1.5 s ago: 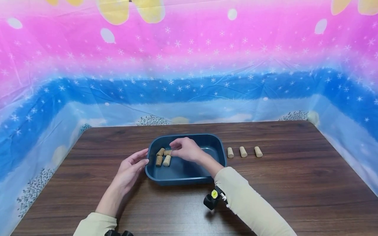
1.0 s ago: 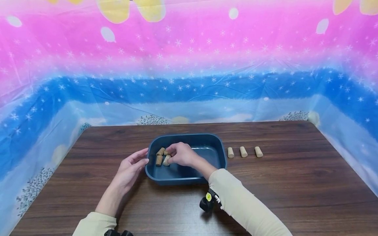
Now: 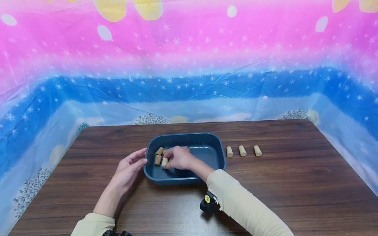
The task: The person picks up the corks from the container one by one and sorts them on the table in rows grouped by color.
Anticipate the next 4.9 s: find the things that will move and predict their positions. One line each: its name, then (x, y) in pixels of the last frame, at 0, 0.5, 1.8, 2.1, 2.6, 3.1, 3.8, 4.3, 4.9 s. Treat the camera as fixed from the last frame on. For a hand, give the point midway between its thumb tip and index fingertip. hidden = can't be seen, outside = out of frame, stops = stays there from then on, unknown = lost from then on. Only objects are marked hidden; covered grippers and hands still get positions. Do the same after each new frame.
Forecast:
light beige cork: (164, 163) (168, 156) (186, 141) (202, 135) (227, 134) (245, 139) (263, 146) (270, 149) (270, 150)
right hand: (162, 160) (166, 154) (183, 139) (197, 133) (220, 132) (237, 136) (255, 142) (262, 145) (262, 147)

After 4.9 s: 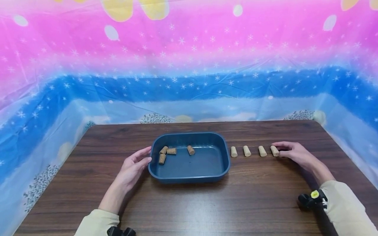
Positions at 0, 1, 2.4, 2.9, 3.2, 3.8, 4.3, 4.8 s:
right hand: (267, 147) (267, 147) (217, 131) (197, 131) (189, 139) (185, 145) (185, 148) (186, 151)

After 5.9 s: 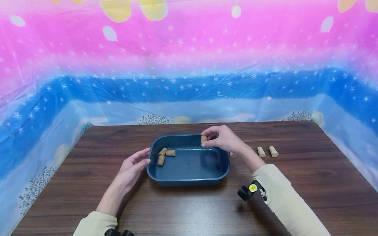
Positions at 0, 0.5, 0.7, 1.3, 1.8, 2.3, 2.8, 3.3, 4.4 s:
brown cork: (204, 140) (218, 144) (224, 147) (233, 154) (235, 167) stops
right hand: (198, 139) (212, 142) (218, 145) (227, 152) (228, 164) (229, 167) (229, 167) (230, 167) (231, 162)

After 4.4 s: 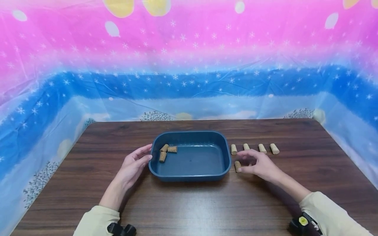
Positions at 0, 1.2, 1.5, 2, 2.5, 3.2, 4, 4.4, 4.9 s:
brown cork: (172, 149) (172, 149) (172, 149) (172, 150) (171, 152) (174, 148) (179, 139) (194, 134) (215, 136)
right hand: (232, 159) (181, 137) (173, 141) (170, 147) (167, 149) (170, 146) (176, 138) (189, 133) (209, 135)

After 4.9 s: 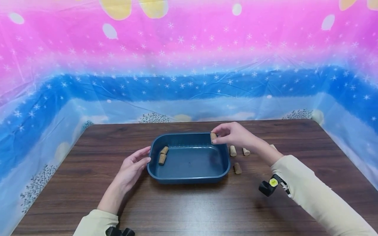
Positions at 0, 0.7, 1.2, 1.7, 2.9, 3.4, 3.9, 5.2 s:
brown cork: (214, 138) (234, 149) (245, 158) (251, 164) stops
right hand: (208, 137) (228, 147) (238, 155) (244, 160) (244, 162) (245, 162) (236, 148) (165, 152)

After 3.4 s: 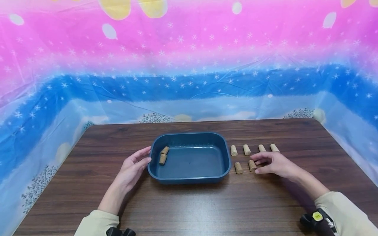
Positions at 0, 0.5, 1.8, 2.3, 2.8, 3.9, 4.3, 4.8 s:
brown cork: (163, 159) (163, 159) (163, 159) (162, 159) (161, 167) (167, 169) (171, 162) (181, 151)
right hand: (246, 161) (237, 148) (165, 152) (162, 156) (162, 162) (163, 167) (167, 161) (176, 151)

